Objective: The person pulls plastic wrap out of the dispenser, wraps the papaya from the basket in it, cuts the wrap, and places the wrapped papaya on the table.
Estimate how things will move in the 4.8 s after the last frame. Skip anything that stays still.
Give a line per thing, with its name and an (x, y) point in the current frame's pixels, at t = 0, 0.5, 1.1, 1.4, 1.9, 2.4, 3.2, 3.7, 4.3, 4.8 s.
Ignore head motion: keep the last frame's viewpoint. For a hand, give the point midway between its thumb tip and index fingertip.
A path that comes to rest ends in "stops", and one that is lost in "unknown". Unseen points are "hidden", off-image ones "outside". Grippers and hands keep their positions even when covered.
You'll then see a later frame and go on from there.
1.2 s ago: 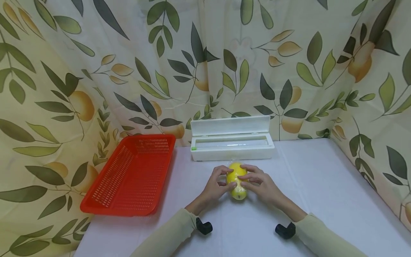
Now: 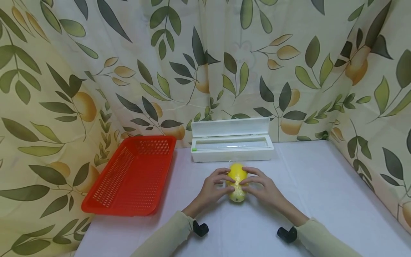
left hand: (242, 185) (242, 184) (244, 179) (248, 174) (250, 172) (250, 176) (242, 183) (238, 183) (234, 196) (237, 196)
right hand: (248, 187) (248, 186) (255, 181) (259, 177) (265, 173) (267, 170) (265, 171) (255, 186) (252, 200) (249, 201)

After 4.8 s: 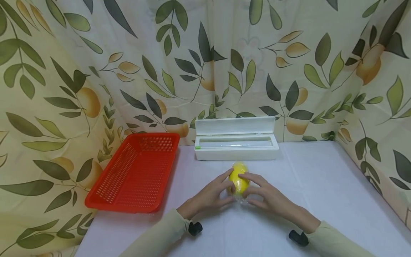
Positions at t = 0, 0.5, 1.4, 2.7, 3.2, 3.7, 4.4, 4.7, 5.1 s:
left hand: (240, 196) (241, 189) (243, 187) (246, 177) (244, 184) (244, 179) stops
right hand: (253, 201) (252, 191) (252, 186) (249, 181) (253, 187) (251, 185) stops

